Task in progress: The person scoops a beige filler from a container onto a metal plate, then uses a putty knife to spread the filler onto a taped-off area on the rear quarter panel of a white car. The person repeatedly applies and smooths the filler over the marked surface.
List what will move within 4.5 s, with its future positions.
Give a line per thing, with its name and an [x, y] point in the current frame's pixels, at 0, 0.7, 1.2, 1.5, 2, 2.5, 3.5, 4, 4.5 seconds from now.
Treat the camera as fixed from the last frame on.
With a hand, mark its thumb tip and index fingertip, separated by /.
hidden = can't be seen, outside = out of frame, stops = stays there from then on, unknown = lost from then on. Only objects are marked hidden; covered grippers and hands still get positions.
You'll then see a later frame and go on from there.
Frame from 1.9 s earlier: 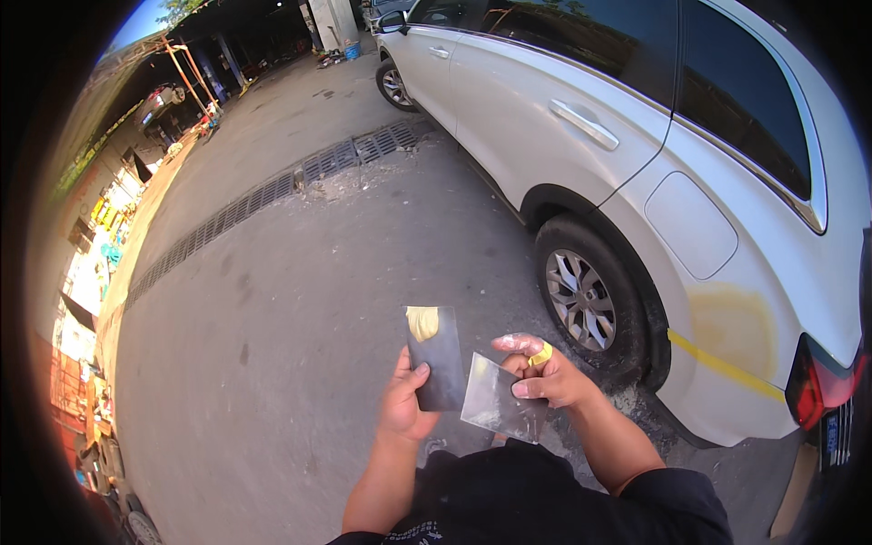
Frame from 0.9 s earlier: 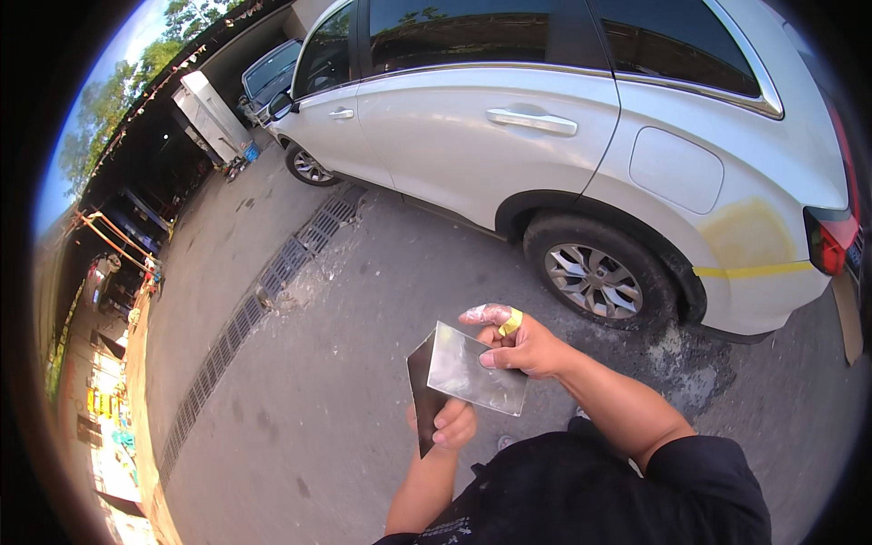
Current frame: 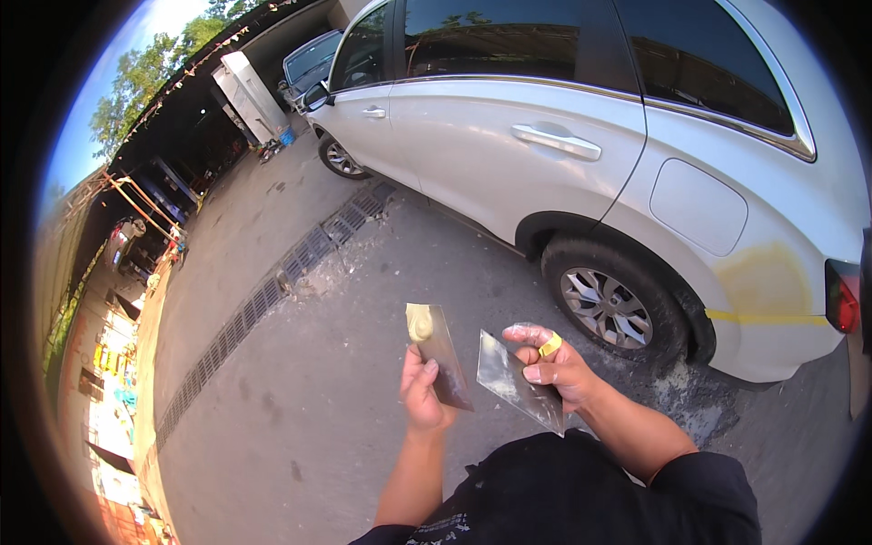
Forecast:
dark metal filler plate: [439, 356] [465, 349] [476, 359] [487, 377] [474, 403] [469, 348] [523, 334] [630, 328] [649, 298]
steel putty spreader: [519, 381] [528, 353] [538, 359] [525, 364] [496, 385] [489, 348] [603, 355] [699, 297] [708, 292]
left hand: [434, 362]/[437, 341] [467, 370]/[463, 329] [454, 370]/[485, 337] [477, 375]/[487, 337] [438, 381]/[491, 364] [445, 356]/[475, 326] [485, 332]/[531, 308] [614, 318]/[633, 312] [622, 274]/[657, 283]
right hand: [527, 368]/[508, 327] [541, 352]/[534, 313] [552, 354]/[539, 315] [536, 355]/[533, 311] [542, 402]/[488, 376] [512, 372]/[488, 337] [619, 364]/[624, 313] [710, 320]/[716, 270] [716, 319]/[723, 276]

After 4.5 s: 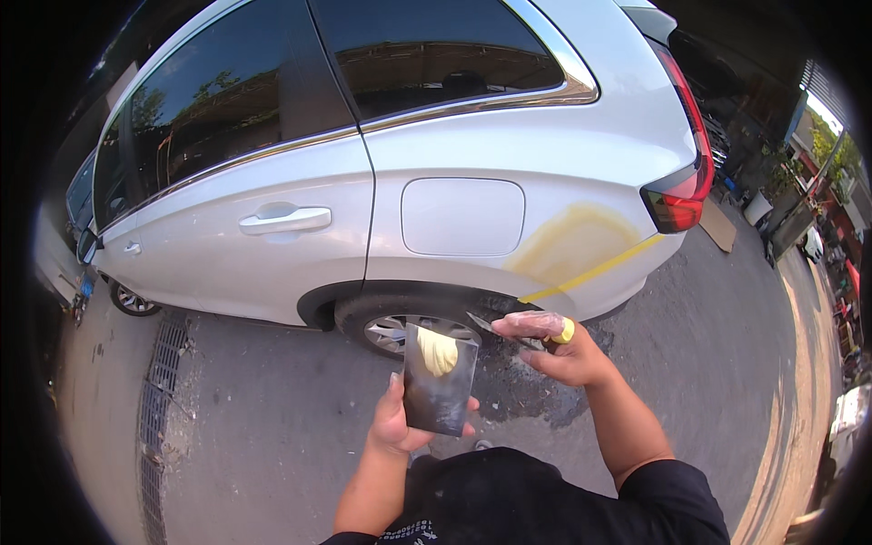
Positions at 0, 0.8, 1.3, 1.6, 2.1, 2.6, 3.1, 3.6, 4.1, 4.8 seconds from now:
dark metal filler plate: [440, 380] [424, 319] [442, 318] [459, 309] [480, 314] [485, 298] [459, 257] [446, 249] [439, 253] [436, 256]
steel putty spreader: [507, 335] [468, 338] [494, 347] [536, 323] [561, 327] [522, 312] [556, 300] [582, 255] [587, 237] [568, 246]
left hand: [396, 376]/[442, 356] [414, 321]/[420, 299] [435, 320]/[439, 299] [455, 317]/[458, 293] [479, 325]/[479, 296] [483, 330]/[492, 286] [441, 278]/[462, 242] [433, 262]/[444, 237] [428, 264]/[436, 241] [425, 266]/[433, 244]
right hand: [530, 354]/[517, 312] [468, 366]/[491, 318] [492, 374]/[486, 335] [527, 352]/[533, 317] [552, 362]/[553, 329] [513, 344]/[504, 313] [546, 313]/[561, 286] [569, 279]/[576, 249] [569, 250]/[568, 226] [551, 260]/[548, 236]

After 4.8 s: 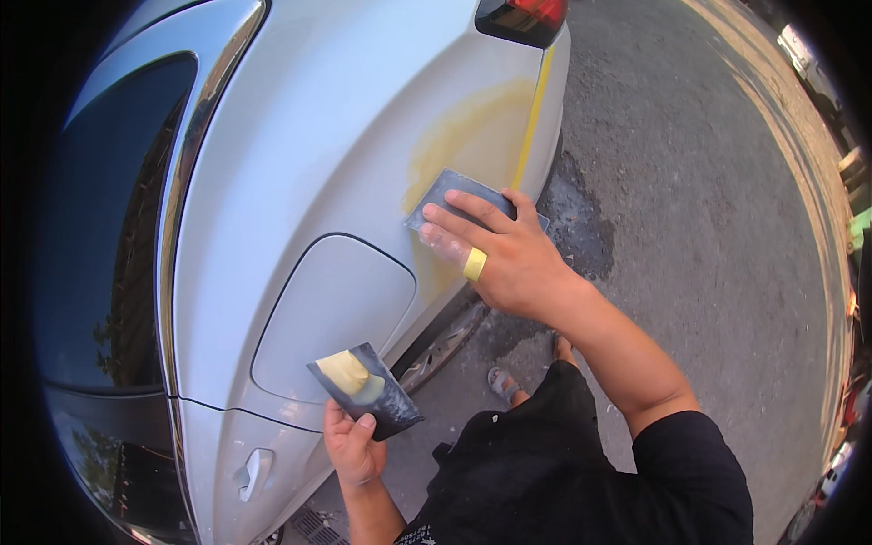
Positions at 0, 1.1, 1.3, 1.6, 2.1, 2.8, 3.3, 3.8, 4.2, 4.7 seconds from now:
dark metal filler plate: [364, 391] [362, 395] [359, 396] [355, 398] [358, 392] [379, 359] [342, 373] [338, 379] [341, 382] [346, 383]
steel putty spreader: [470, 211] [451, 263] [450, 272] [449, 282] [453, 303] [474, 337] [458, 256] [451, 288] [463, 277] [449, 270]
left hand: [370, 417]/[348, 382] [365, 421]/[343, 384] [364, 422]/[341, 384] [359, 424]/[336, 385] [361, 418]/[339, 380] [390, 389]/[358, 355] [357, 404]/[319, 372] [351, 410]/[315, 377] [354, 412]/[318, 379] unknown
right hand: [470, 254]/[433, 232] [457, 305]/[426, 278] [454, 312]/[427, 287] [450, 320]/[427, 298] [458, 335]/[437, 314] [486, 376]/[463, 359] [469, 302]/[433, 278] [453, 327]/[426, 307] [469, 319]/[438, 300] [453, 310]/[421, 287]

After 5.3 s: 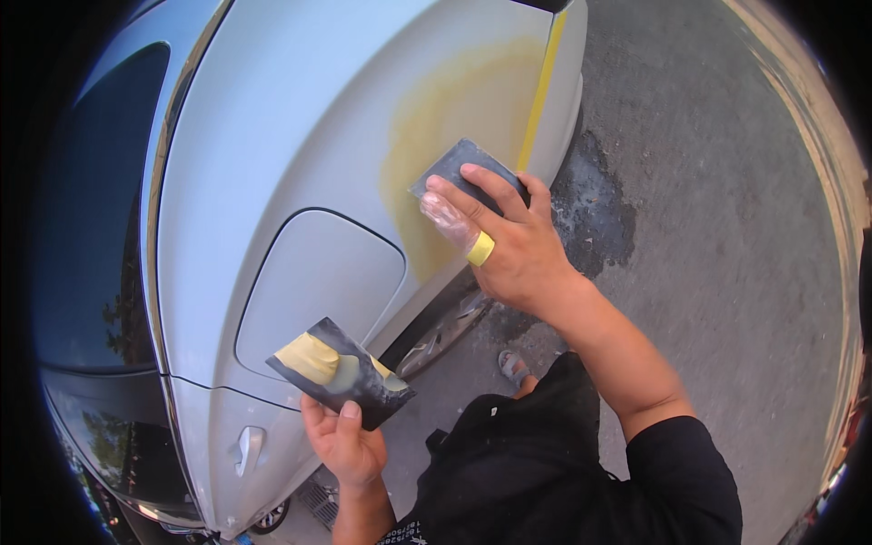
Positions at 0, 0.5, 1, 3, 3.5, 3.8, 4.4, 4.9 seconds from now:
dark metal filler plate: [341, 373] [344, 369] [347, 370] [413, 348] [424, 340] [395, 350] [433, 392] [435, 389]
steel putty spreader: [470, 184] [469, 198] [474, 171] [512, 306] [511, 312] [520, 249] [466, 121] [457, 127]
left hand: [351, 406]/[317, 365] [355, 401]/[320, 361] [357, 402]/[323, 364] [429, 386]/[387, 344] [451, 385]/[412, 340] [431, 404]/[390, 359] [447, 427]/[413, 385] [447, 424]/[415, 382]
right hand: [474, 238]/[435, 211] [467, 243]/[426, 219] [476, 220]/[431, 199] [534, 360]/[504, 346] [541, 365]/[509, 361] [549, 297]/[511, 281] [479, 173]/[435, 150] [468, 182]/[425, 160]

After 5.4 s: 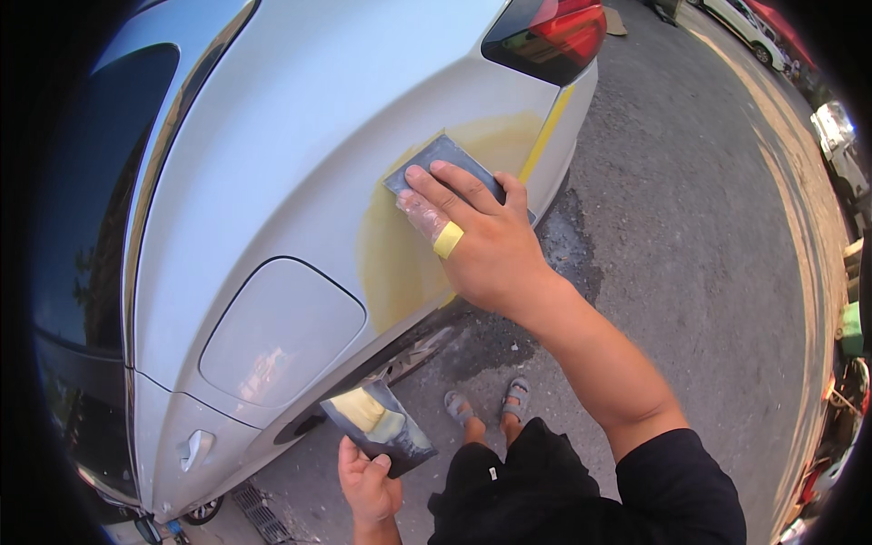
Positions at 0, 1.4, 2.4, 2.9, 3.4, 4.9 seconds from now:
dark metal filler plate: [379, 426] [371, 432] [376, 378] [371, 365] [369, 396] [380, 410]
steel putty spreader: [451, 176] [445, 294] [462, 354] [434, 356] [482, 210] [452, 311]
left hand: [386, 461]/[364, 419] [377, 459]/[354, 420] [391, 414]/[361, 374] [386, 406]/[366, 362] [380, 436]/[352, 392] [388, 439]/[361, 398]
right hand: [453, 237]/[417, 203] [444, 335]/[422, 312] [470, 399]/[452, 387] [446, 402]/[427, 394] [488, 270]/[462, 237] [452, 347]/[441, 324]

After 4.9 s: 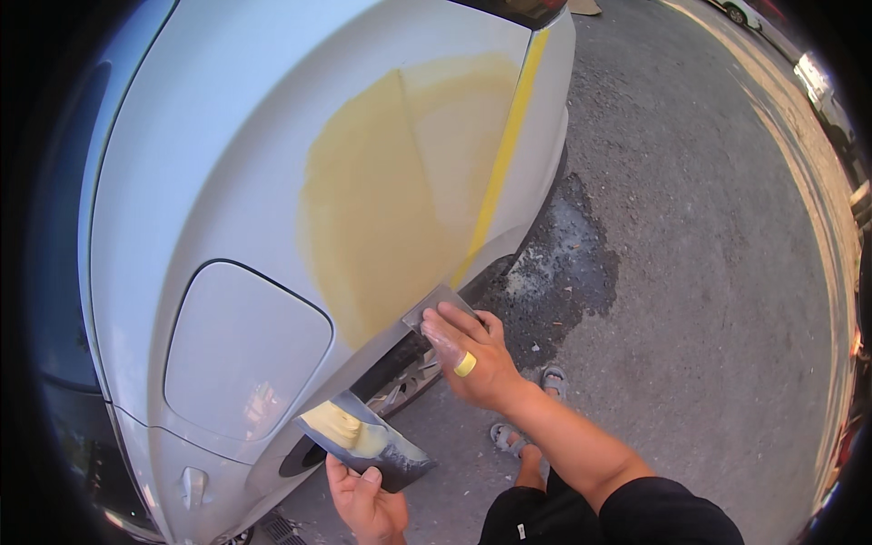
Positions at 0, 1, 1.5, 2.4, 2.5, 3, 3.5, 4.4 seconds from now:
dark metal filler plate: [367, 440] [353, 455] [359, 452] [340, 433] [344, 439] [351, 452] [349, 450] [341, 432]
steel putty spreader: [441, 315] [387, 151] [416, 305] [467, 260] [457, 231] [418, 324] [428, 287] [452, 433]
left hand: [378, 474]/[343, 428] [367, 486]/[330, 442] [369, 481]/[337, 441] [355, 467]/[315, 421] [358, 470]/[319, 427] [361, 478]/[324, 440] [359, 476]/[322, 436] [350, 465]/[315, 420]
right hand: [448, 358]/[429, 332] [410, 221]/[353, 172] [423, 351]/[389, 329] [470, 317]/[451, 274] [459, 291]/[442, 245] [417, 365]/[395, 343] [428, 337]/[415, 302] [471, 458]/[453, 425]

